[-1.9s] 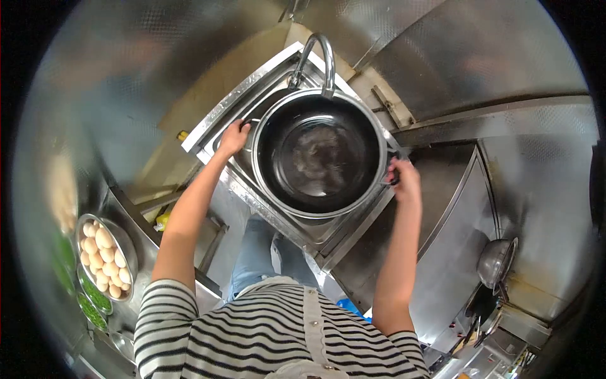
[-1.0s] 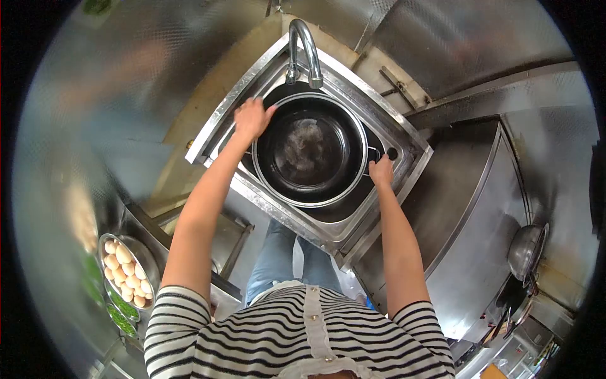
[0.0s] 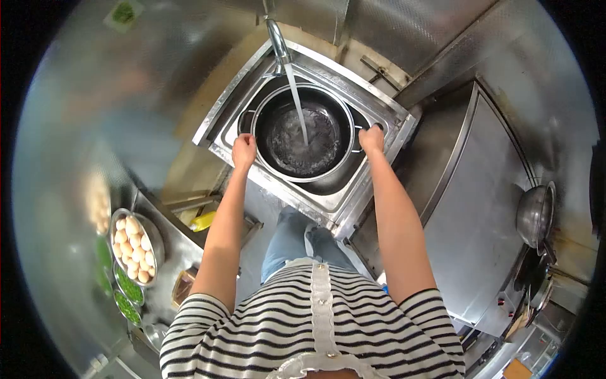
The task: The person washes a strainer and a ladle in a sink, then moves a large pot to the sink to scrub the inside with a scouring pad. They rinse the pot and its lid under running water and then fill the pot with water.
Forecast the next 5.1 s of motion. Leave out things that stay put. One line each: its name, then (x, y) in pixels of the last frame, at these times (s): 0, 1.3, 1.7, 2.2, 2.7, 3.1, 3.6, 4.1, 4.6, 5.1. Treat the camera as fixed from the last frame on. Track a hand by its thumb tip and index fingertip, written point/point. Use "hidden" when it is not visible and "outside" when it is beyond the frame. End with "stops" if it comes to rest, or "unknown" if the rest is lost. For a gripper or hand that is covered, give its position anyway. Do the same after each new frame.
left hand: (252, 135)/(250, 136) (268, 183)/(270, 181) (263, 208)/(264, 206) (232, 201)/(234, 200) (264, 216)/(265, 217) (242, 218)/(242, 215) (240, 225)/(241, 225) (247, 223)/(247, 221) (233, 176)/(234, 173) (272, 88)/(264, 82)
right hand: (365, 131)/(372, 131) (337, 342)/(336, 341) (352, 334)/(351, 333) (352, 329)/(350, 329) (361, 332)/(360, 330) (359, 326)/(357, 325) (363, 326)/(361, 324) (361, 327)/(358, 325) (361, 318)/(360, 316) (353, 314)/(349, 315)

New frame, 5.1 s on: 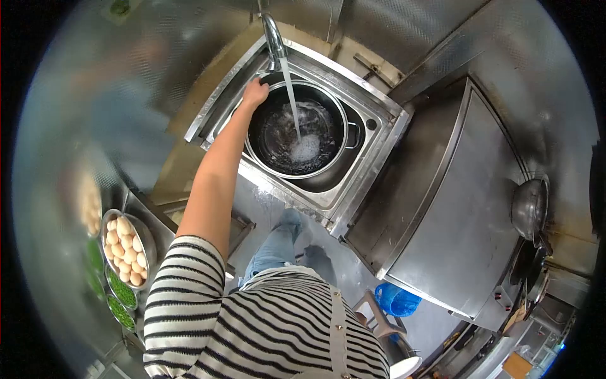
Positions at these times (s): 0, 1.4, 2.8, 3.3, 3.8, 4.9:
left hand: (265, 84)/(258, 78) (269, 84)/(266, 69) (269, 84)/(266, 70) (266, 82)/(264, 69) (260, 80)/(255, 73) (259, 75)/(257, 73)
right hand: (351, 313)/(347, 314) (356, 306)/(353, 308) (369, 332)/(366, 332) (496, 341)/(498, 338) (388, 117)/(389, 112) (357, 134)/(362, 128)

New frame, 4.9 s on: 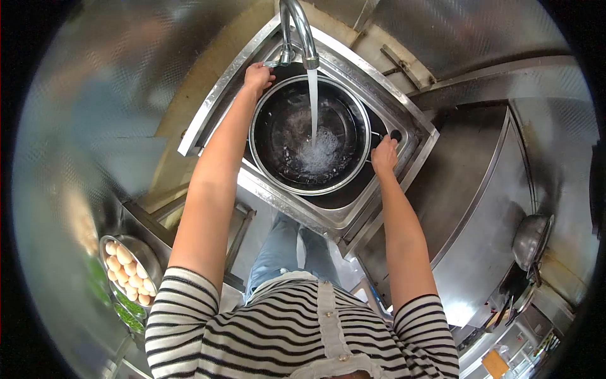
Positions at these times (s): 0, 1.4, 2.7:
large black two-handled pot: (311, 135) (310, 134) (309, 205)
chrome faucet lever: (269, 64) (286, 58) hidden
left hand: (268, 68)/(265, 63) (278, 66)/(279, 59) (210, 271)/(195, 260)
right hand: (381, 148)/(386, 141) (379, 147)/(386, 141) (423, 184)/(426, 159)

